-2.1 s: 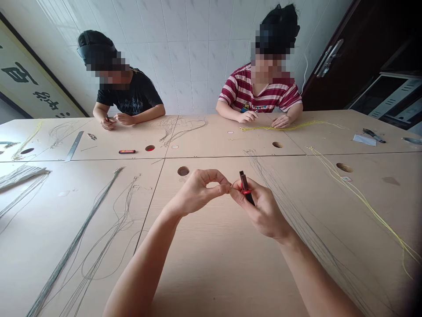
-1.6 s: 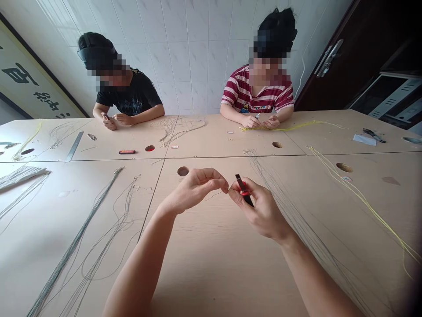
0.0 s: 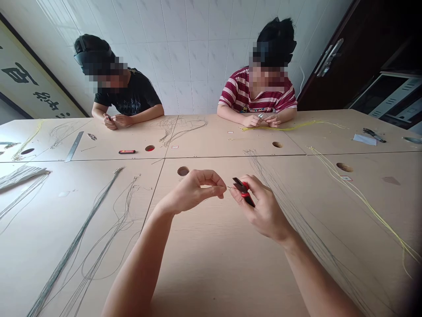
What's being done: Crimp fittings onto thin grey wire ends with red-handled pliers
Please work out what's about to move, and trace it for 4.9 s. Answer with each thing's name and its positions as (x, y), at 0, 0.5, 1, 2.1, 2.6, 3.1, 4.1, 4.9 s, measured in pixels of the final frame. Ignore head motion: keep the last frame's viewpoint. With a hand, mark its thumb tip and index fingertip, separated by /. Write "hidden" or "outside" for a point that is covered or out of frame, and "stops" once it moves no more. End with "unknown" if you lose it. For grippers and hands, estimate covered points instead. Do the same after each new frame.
red-handled pliers: (244, 191) (246, 191) (248, 186) (252, 169) (264, 147) (327, 121) (232, 178) (232, 166)
thin grey wire: (228, 188) (228, 188) (226, 185) (194, 220) (202, 208) (218, 215) (222, 214) (223, 205)
left hand: (225, 190)/(224, 192) (226, 189)/(225, 197) (228, 199)/(223, 213) unknown
right hand: (234, 191)/(238, 196) (235, 190)/(237, 194) (238, 185)/(240, 190) (239, 166)/(241, 173) (249, 146)/(251, 152) (301, 117)/(299, 124) (225, 179)/(233, 186) (221, 165)/(226, 172)

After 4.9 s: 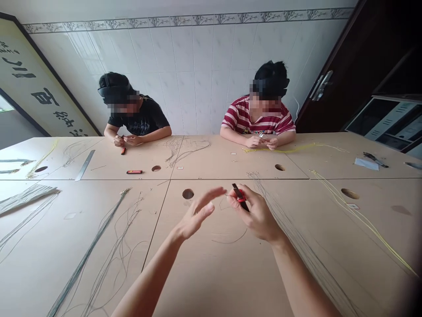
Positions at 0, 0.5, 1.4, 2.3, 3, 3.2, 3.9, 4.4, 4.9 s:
red-handled pliers: (240, 198) (243, 204) (259, 212) (250, 214) (239, 215) (238, 215) (238, 216) (243, 214) (247, 208)
thin grey wire: (232, 240) (222, 207) (239, 203) (226, 201) (227, 204) (226, 204) (228, 207) stops
left hand: (212, 204)/(223, 192) (216, 218)/(218, 260) (233, 195)/(241, 215) (192, 192)/(227, 191) (222, 189)/(226, 206) (223, 193)/(225, 208) (224, 205)/(224, 213) (221, 206)/(221, 212) (222, 208)/(222, 215)
right hand: (230, 197)/(234, 204) (234, 202)/(237, 207) (246, 206)/(248, 210) (241, 208)/(241, 212) (236, 212)/(233, 214) (235, 211)/(232, 214) (235, 212)/(232, 212) (231, 209)/(234, 214) (234, 206)/(237, 212)

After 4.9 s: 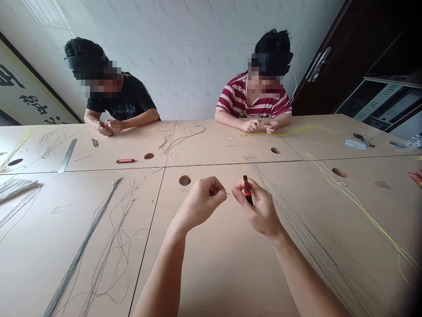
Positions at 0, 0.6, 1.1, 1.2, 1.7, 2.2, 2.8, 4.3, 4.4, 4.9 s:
red-handled pliers: (248, 191) (242, 199) (241, 198) (241, 198) (242, 198) (245, 199) (255, 206) (252, 219) (251, 218) (236, 206)
thin grey wire: (227, 194) (220, 194) (222, 196) (222, 196) (222, 197) (225, 197) (231, 203) (227, 220) (226, 220) (211, 204)
left hand: (222, 193)/(222, 199) (216, 193)/(215, 199) (218, 195)/(217, 202) (218, 195)/(217, 202) (219, 196)/(218, 203) (222, 196)/(222, 204) (218, 189)/(218, 201) (231, 187)/(220, 199) (222, 186)/(211, 196) (193, 168)/(195, 176)
right hand: (234, 189)/(238, 196) (244, 196)/(244, 200) (243, 194)/(243, 198) (243, 194)/(243, 198) (244, 194)/(242, 198) (247, 194)/(246, 199) (261, 197)/(259, 205) (257, 208)/(257, 216) (263, 207)/(262, 216) (228, 207)/(228, 210)

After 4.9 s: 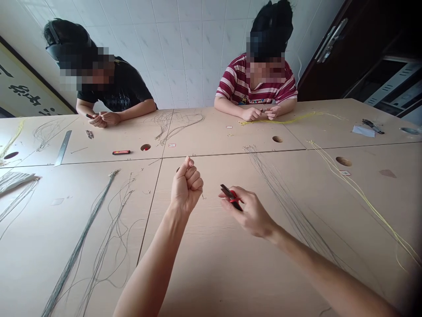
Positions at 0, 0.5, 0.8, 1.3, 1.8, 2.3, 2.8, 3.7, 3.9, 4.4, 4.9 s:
red-handled pliers: (232, 197) (225, 199) (220, 207) (235, 195) (242, 191) (242, 192) (241, 193) (245, 190) (243, 190) (246, 193) (261, 183)
thin grey wire: (206, 195) (206, 198) (207, 199) (211, 193) (222, 190) (224, 193) (224, 193) (224, 192) (223, 192) (224, 192) (222, 180)
left hand: (187, 159)/(189, 167) (184, 162)/(184, 170) (188, 161)/(188, 171) (192, 161)/(193, 177) (218, 191)/(223, 193) (219, 194)/(226, 199) (219, 194)/(225, 200) (222, 190)/(224, 200) (220, 191)/(224, 198) (220, 193)/(223, 200) (193, 174)/(198, 166)
right hand: (223, 199)/(223, 202) (211, 198)/(211, 202) (209, 197)/(210, 207) (219, 193)/(224, 202) (227, 191)/(229, 198) (227, 192)/(229, 201) (227, 193)/(229, 201) (229, 192)/(226, 197) (227, 194)/(227, 198) (229, 194)/(234, 200) (246, 181)/(249, 188)

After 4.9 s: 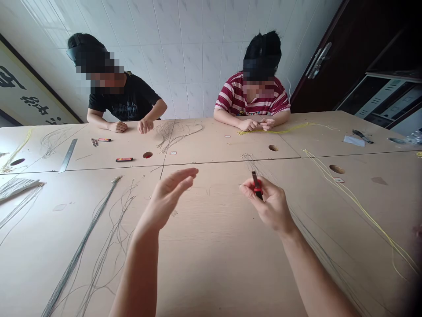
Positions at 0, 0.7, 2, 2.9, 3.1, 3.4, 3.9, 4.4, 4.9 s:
red-handled pliers: (257, 188) (258, 186) (260, 187) (244, 193) (244, 193) (243, 193) (242, 193) (243, 191) (240, 195)
thin grey wire: (221, 185) (214, 218) (232, 198) (227, 187) (227, 188) (228, 189) (227, 188) (223, 186) (222, 184)
left hand: (194, 179)/(199, 172) (221, 184)/(224, 171) (229, 202)/(235, 240) (219, 173)/(229, 188) (224, 178)/(226, 195) (222, 185)/(223, 195) (221, 187)/(222, 195) (218, 186)/(220, 192) (216, 187)/(216, 190)
right hand: (243, 186)/(246, 192) (244, 186)/(249, 191) (244, 184)/(248, 191) (232, 191)/(236, 196) (231, 190)/(235, 196) (232, 190)/(236, 195) (231, 190)/(234, 195) (233, 190)/(238, 196) (237, 199)/(248, 205)

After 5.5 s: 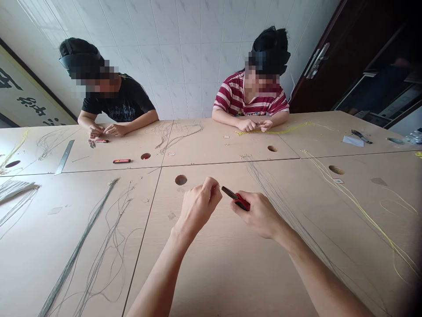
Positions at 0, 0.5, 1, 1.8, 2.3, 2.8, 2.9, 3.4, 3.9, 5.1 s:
red-handled pliers: (237, 199) (237, 198) (239, 198) (236, 210) (239, 215) (239, 217) (239, 218) (243, 210) (246, 211) (259, 210)
thin grey wire: (220, 187) (221, 187) (222, 188) (216, 201) (218, 211) (219, 213) (219, 214) (220, 205) (224, 208) (223, 208)
left hand: (214, 189)/(214, 193) (214, 189)/(215, 193) (219, 190)/(217, 195) (208, 174)/(206, 181) (220, 182)/(214, 192) (220, 185)/(214, 195) (220, 185)/(214, 195) (214, 192)/(215, 202) (222, 212)/(222, 223) (198, 212)/(192, 221)
right hand: (233, 202)/(246, 209) (232, 202)/(246, 209) (235, 202)/(248, 209) (237, 213)/(249, 218) (245, 220)/(249, 223) (246, 222)/(250, 226) (246, 222)/(250, 226) (249, 211)/(254, 218) (251, 213)/(254, 219) (258, 209)/(263, 215)

